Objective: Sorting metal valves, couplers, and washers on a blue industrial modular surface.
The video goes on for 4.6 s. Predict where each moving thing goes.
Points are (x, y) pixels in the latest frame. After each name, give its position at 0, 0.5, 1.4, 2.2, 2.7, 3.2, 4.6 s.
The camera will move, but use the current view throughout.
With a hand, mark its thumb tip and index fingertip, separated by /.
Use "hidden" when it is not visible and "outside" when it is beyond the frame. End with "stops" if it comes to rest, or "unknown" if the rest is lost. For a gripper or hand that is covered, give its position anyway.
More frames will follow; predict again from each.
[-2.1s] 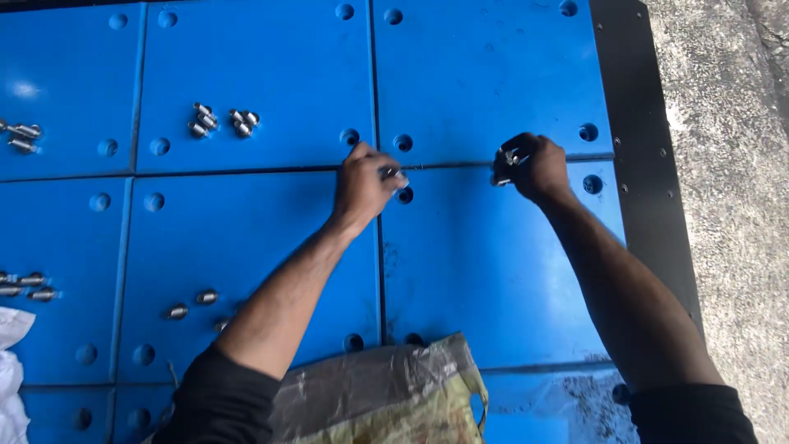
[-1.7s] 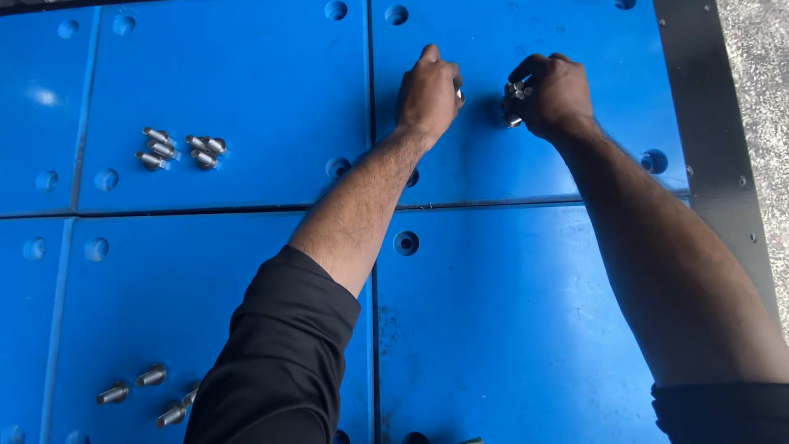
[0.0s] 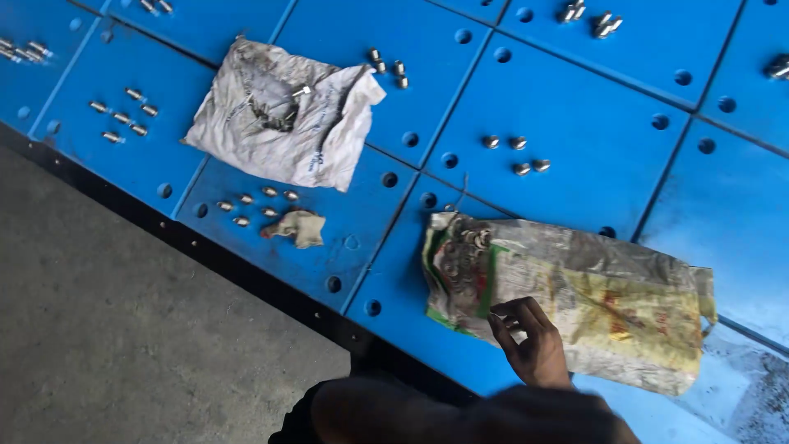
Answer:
handful of steel bolts: hidden hidden hidden (298, 133) (240, 157) (309, 247) (351, 307)
left hand: outside/(556, 435) (293, 110)/(286, 95) (288, 155)/(280, 122) (307, 137)/(299, 125) (225, 140)/(248, 139) (302, 226)/(326, 227) (362, 299)/(374, 295)
right hand: (493, 318)/(497, 309) (408, 339)/(415, 331) (367, 323)/(374, 316) (420, 300)/(430, 301) (444, 261)/(468, 257) (477, 275)/(485, 275) (384, 305)/(385, 304)

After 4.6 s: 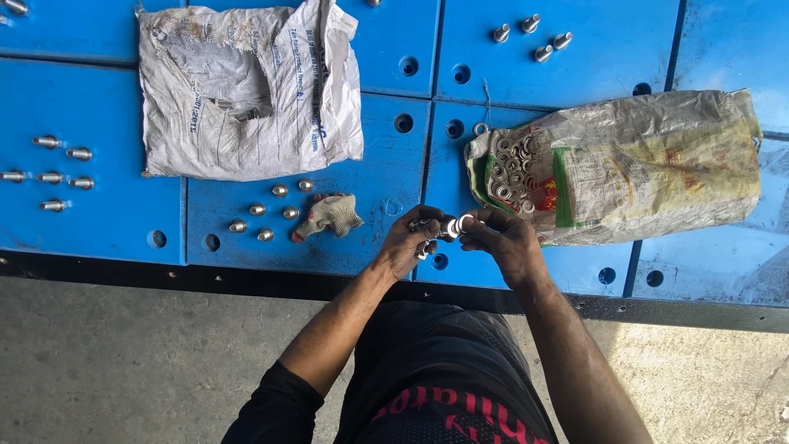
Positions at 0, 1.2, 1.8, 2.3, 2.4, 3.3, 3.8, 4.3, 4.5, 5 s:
handful of steel bolts: (425, 239) (411, 243) (412, 239) (409, 231) (406, 231) (415, 248) (411, 242) stops
steel bolt with washer: hidden hidden hidden hidden hidden (427, 214) (439, 204) stops
left hand: (436, 227)/(441, 219) (408, 220)/(422, 218) (412, 213)/(426, 213) (400, 203)/(419, 210) (401, 207)/(418, 208) (410, 215)/(427, 226) (408, 221)/(420, 219) (430, 231)/(431, 222) stops
right hand: (470, 220)/(464, 221) (438, 225)/(447, 218) (462, 132)/(473, 130) (465, 132)/(481, 133) (451, 146)/(458, 153) (432, 220)/(440, 208) (448, 205)/(455, 203) (457, 206)/(453, 211) (452, 203)/(451, 217) (457, 208)/(444, 205)

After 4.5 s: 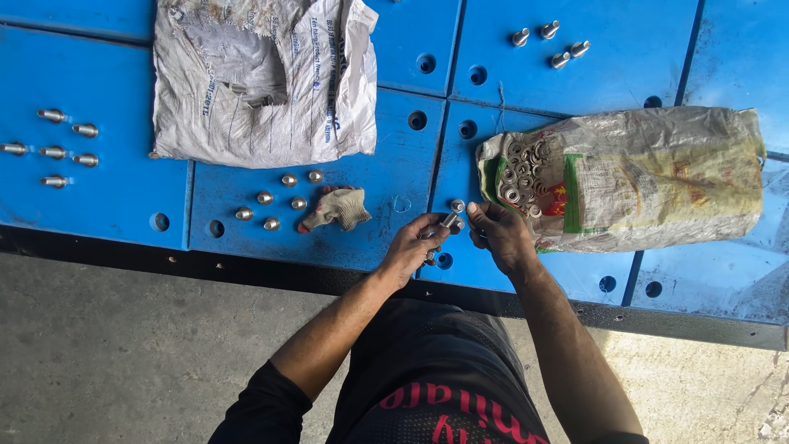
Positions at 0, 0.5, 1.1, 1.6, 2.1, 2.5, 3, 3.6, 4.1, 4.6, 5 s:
steel bolt with washer: (448, 220) (446, 217) (453, 221) (454, 228) (461, 225) (465, 227) stops
left hand: (447, 233)/(450, 223) (445, 228)/(445, 220) (450, 236)/(453, 221) (450, 240)/(453, 224) (446, 232)/(454, 224) (427, 218)/(436, 225) (443, 217)/(451, 223) (454, 217)/(457, 217) (455, 221)/(461, 223) (453, 220)/(463, 232) (437, 211)/(439, 217)
right hand: (472, 205)/(469, 219) (479, 211)/(465, 207) (472, 208)/(466, 217) (463, 215)/(461, 211) (461, 233)/(469, 218) (470, 235)/(475, 227) (491, 219)/(489, 221) (471, 224)/(480, 228) (476, 219)/(479, 219) (467, 234)/(473, 213) (472, 221)/(477, 213)

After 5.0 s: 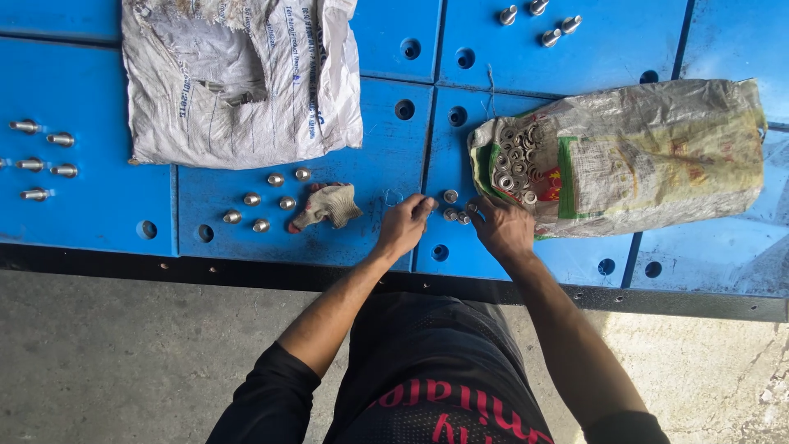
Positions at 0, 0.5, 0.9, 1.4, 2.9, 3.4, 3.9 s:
left hand: (433, 201)/(435, 207) (447, 230)/(454, 183) (451, 215)/(450, 199) (441, 211)/(439, 201) (640, 155)/(629, 146) unknown
right hand: (469, 210)/(473, 202) (458, 227)/(483, 184) (455, 210)/(476, 196) (450, 203)/(463, 194) outside outside (769, 34)/(741, 56)

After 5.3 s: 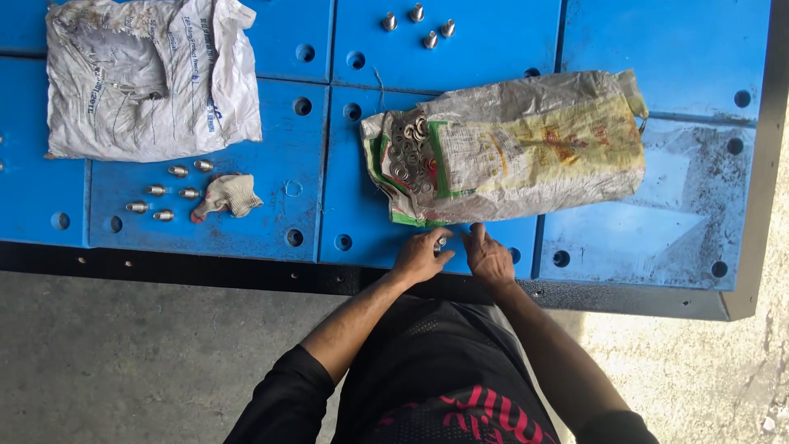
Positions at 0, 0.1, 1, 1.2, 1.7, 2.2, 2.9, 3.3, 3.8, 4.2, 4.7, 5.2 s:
left hand: (454, 254)/(450, 237) (452, 254)/(449, 230) (433, 239)/(443, 247) (435, 245)/(443, 241) (429, 235)/(442, 239) (429, 232)/(444, 239) (401, 215)/(402, 212) (410, 173)/(402, 156) (432, 204)/(426, 201) (401, 212)/(412, 209) (412, 225)/(425, 228) (416, 242)/(417, 233)
right hand: (464, 238)/(475, 233) (468, 237)/(480, 231) (463, 251)/(461, 248) (453, 249)/(453, 247) (457, 236)/(456, 239) (449, 241)/(447, 238) (418, 251)/(419, 243) (406, 251)/(412, 239) (432, 215)/(440, 201) (429, 225)/(432, 221) (423, 237)/(433, 227) (462, 248)/(463, 240)

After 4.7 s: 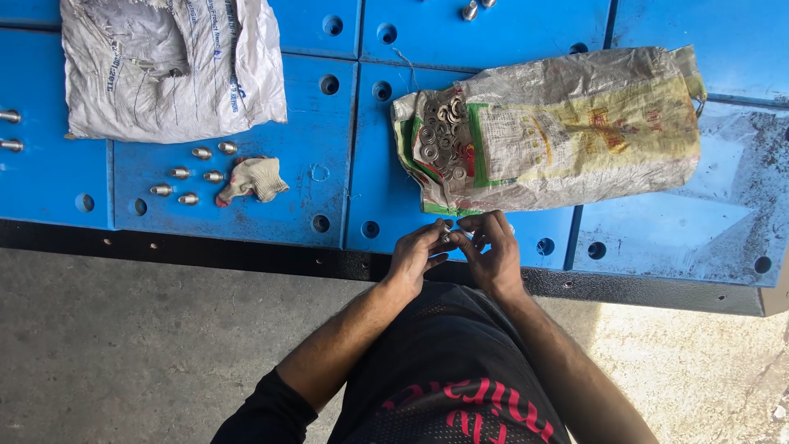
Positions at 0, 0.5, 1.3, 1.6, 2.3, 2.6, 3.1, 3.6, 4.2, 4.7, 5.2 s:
pair of steel bolts with washers: hidden hidden (493, 224) (518, 211) outside outside outside hidden hidden hidden hidden
pair of steel bolts with washers: hidden (500, 238) (582, 216) (612, 207) (699, 3) outside outside hidden hidden hidden hidden
left hand: (438, 224)/(450, 227) (442, 243)/(442, 233) (481, 241)/(483, 227) (490, 236)/(496, 223) (656, 7)/outside (654, 17)/outside (519, 99)/(505, 93) (235, 130)/(231, 126) (214, 98)/(169, 63) (231, 102)/(223, 83) (243, 98)/(227, 67)
right hand: (451, 238)/(461, 227) (490, 248)/(491, 240) (512, 236)/(506, 226) (597, 209)/(594, 197) (690, 6)/outside (705, 13)/outside (601, 148)/(601, 137) (472, 170)/(478, 147) (477, 161)/(499, 144) (440, 152)/(460, 135) (275, 86)/(295, 69)

